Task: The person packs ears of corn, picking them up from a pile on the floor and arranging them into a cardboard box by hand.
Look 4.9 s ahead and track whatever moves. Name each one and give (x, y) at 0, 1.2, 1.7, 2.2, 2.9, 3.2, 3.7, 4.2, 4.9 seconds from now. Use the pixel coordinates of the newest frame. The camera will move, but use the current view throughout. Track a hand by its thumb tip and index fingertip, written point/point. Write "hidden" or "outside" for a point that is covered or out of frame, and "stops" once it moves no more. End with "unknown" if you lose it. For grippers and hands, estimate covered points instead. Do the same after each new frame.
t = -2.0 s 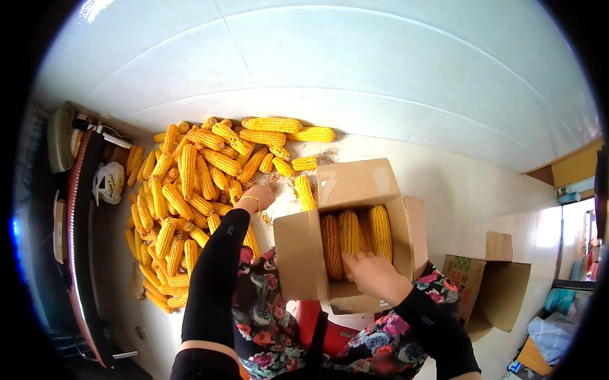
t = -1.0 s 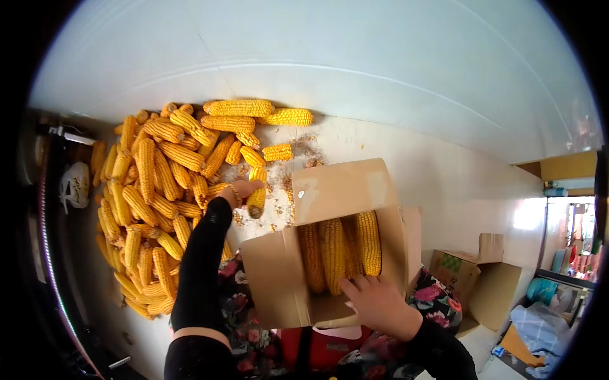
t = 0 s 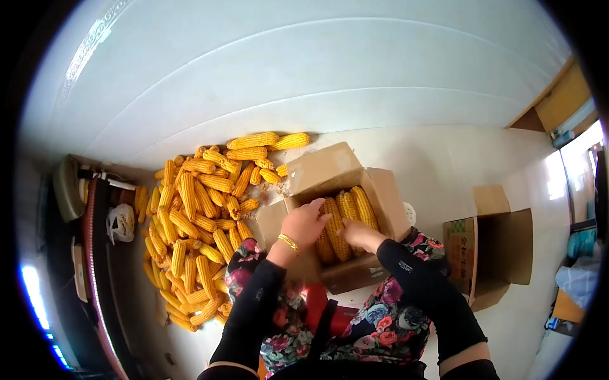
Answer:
short broken corn piece: (284, 170) (284, 170) (289, 169) (254, 168) (361, 195) stops
small stubby corn ear: (269, 177) (269, 177) (269, 177) (269, 177) (269, 177) (269, 177) (265, 179) (259, 174) (371, 228)
left hand: (328, 215)/(321, 199) (270, 193)/(266, 189) (291, 176)/(286, 166) (262, 170)/(254, 174) (354, 206)/(347, 193) (256, 163)/(254, 158) (273, 183)/(265, 189) (257, 178)/(264, 186) (370, 229)/(361, 224)
right hand: (337, 232)/(344, 229) (333, 262)/(324, 245) (332, 263)/(324, 245) (332, 258)/(325, 241) (347, 255)/(346, 249) (336, 261)/(337, 247) (337, 255)/(328, 240) (349, 235)/(344, 217) (378, 210)/(381, 201)

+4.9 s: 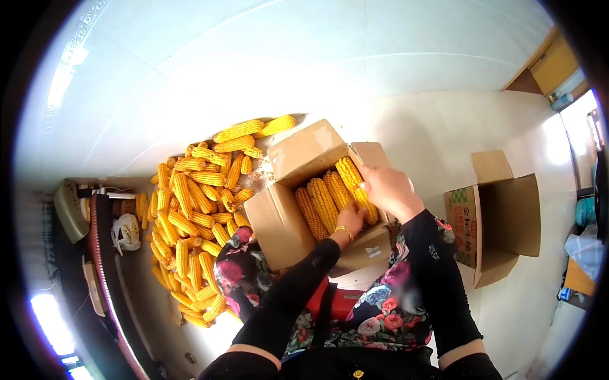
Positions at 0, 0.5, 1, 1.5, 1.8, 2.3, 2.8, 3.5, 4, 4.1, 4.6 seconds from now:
large yellow corn ear: hidden hidden hidden (238, 280) (238, 280) (238, 280) (205, 273) (348, 206) (318, 205) stops
left hand: (364, 206)/(355, 202) (310, 207)/(304, 192) (213, 186)/(210, 180) (279, 308)/(275, 305) (267, 297)/(263, 300) (248, 271)/(255, 274) (209, 280)/(216, 277) (329, 250)/(318, 228) (308, 236)/(301, 221) (311, 239)/(305, 223) (319, 235)/(314, 219)
right hand: (364, 186)/(367, 176) (343, 204)/(343, 196) (341, 200)/(342, 190) (349, 260)/(343, 241) (347, 256)/(341, 240) (341, 261)/(339, 246) (330, 265)/(332, 248) (335, 221)/(349, 204) (310, 232)/(326, 197) (310, 235)/(323, 199) (308, 230)/(333, 199)

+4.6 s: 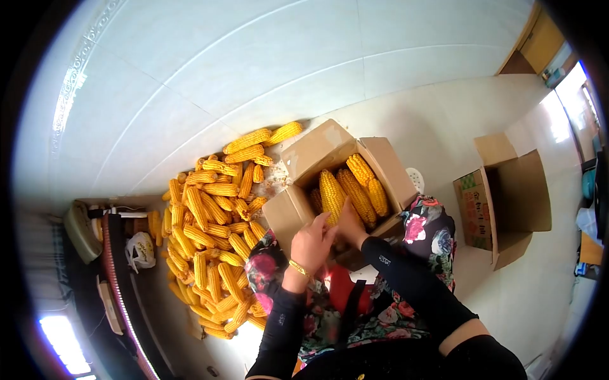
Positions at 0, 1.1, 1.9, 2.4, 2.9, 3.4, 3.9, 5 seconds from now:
large yellow corn ear: (332, 198) (322, 204) (320, 215) stops
corn ear with bare tip: (263, 301) (263, 301) (263, 301) (271, 299) (230, 283) (333, 202) (336, 199) (322, 197)
bright yellow corn ear: (256, 276) (256, 276) (256, 276) (256, 276) (256, 276) (256, 276) (256, 276) (268, 280)
left hand: (334, 229)/(328, 215) (326, 226)/(319, 213) (292, 298)/(292, 298) (274, 289)/(279, 286) (227, 284)/(236, 277) (330, 227)/(309, 207) (264, 233)/(255, 219) (265, 268)/(276, 266)
right hand: (323, 228)/(344, 197) (322, 226)/(330, 204) (334, 245)/(340, 214) (336, 244)/(340, 213) (335, 245)/(342, 215) (344, 215)/(350, 191) (346, 221)/(350, 193) (341, 219)/(349, 196)

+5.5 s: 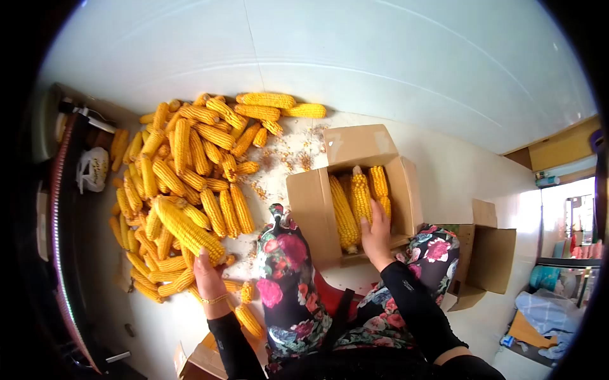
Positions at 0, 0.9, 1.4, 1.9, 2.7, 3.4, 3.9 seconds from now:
bright yellow corn ear: (188, 231) (372, 191) (377, 191) (376, 191) (374, 190) (379, 199) (379, 199)
orange-yellow corn ear: (228, 286) (228, 286) (228, 286) (228, 286) (221, 264) (382, 216) (394, 194)
left hand: (198, 248)/(209, 244) (359, 228)/(354, 210) (216, 203)/(213, 199) (245, 294)/(245, 295) (212, 261)/(225, 258) (372, 210)/(363, 192) (372, 205)/(366, 191)
right hand: (362, 219)/(375, 200) (370, 209)/(387, 191) (367, 219)/(376, 200) (368, 223)/(373, 203) (367, 223)/(373, 203) (388, 231)/(395, 199) (382, 220)/(396, 195)

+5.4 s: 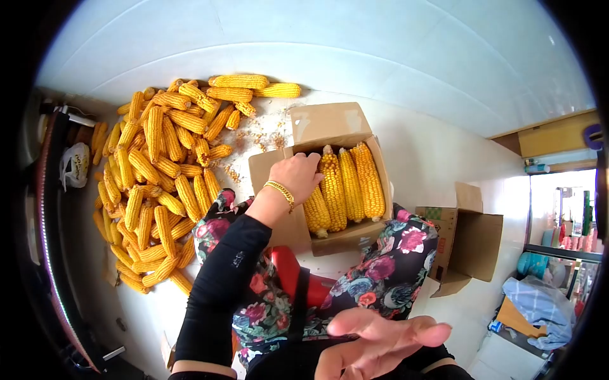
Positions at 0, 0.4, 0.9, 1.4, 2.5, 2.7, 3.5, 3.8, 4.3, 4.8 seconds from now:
long golden corn ear: (202, 195) (202, 195) (202, 193) (202, 191) (193, 156) (246, 121) (321, 179) (320, 174) (321, 182) (321, 182)
left hand: (320, 175)/(314, 159) (319, 164)/(310, 154) (263, 134)/(257, 124) (209, 201)/(193, 193) (175, 134)/(165, 131) (235, 74)/(228, 68) (354, 237)/(355, 226) (334, 202)/(332, 187) (222, 196)/(208, 192) (225, 183)/(226, 187)
right hand: (444, 324)/(322, 308) (447, 321)/(335, 301) (454, 297)/(349, 273) (312, 215)/(309, 186) (319, 201)/(317, 176) (314, 186)/(315, 159) (319, 199)/(331, 186) (320, 197)/(331, 172) (340, 178)/(354, 158) (343, 163)/(345, 149)

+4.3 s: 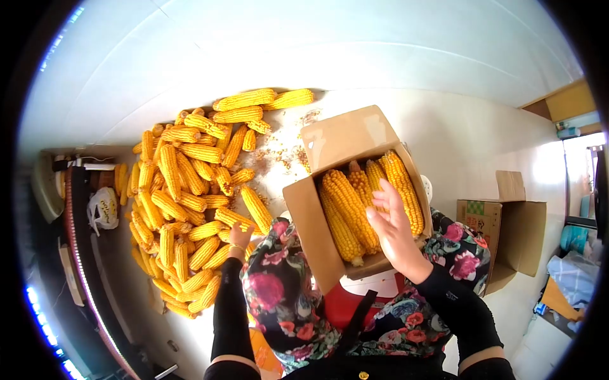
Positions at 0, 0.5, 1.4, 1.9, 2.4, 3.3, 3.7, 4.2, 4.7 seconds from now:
long golden corn ear: (350, 209) (350, 209) (350, 209) (350, 203) (349, 205) (349, 205) (344, 196) (362, 200) (361, 193)
thick golden corn ear: (256, 209) (252, 207) (377, 192) (382, 194) stops
ridged golden corn ear: (235, 219) (235, 219) (235, 219) (235, 219) (235, 219) (238, 222) (234, 217) (345, 227) (356, 208)
left hand: (252, 223)/(238, 220) (254, 209)/(255, 212) (339, 176)/(325, 149) (253, 149)/(239, 131) (243, 234)/(234, 231) (249, 222)/(239, 229) (229, 213)/(237, 212) (349, 232)/(324, 219) (353, 237)/(344, 217)
right hand: (370, 211)/(383, 181) (371, 196)/(371, 174) (375, 223)/(396, 193) (358, 252)/(354, 226) (349, 262)/(346, 253) (340, 260)/(336, 247) (350, 225)/(340, 188) (363, 228)/(379, 199) (362, 224)/(367, 202)

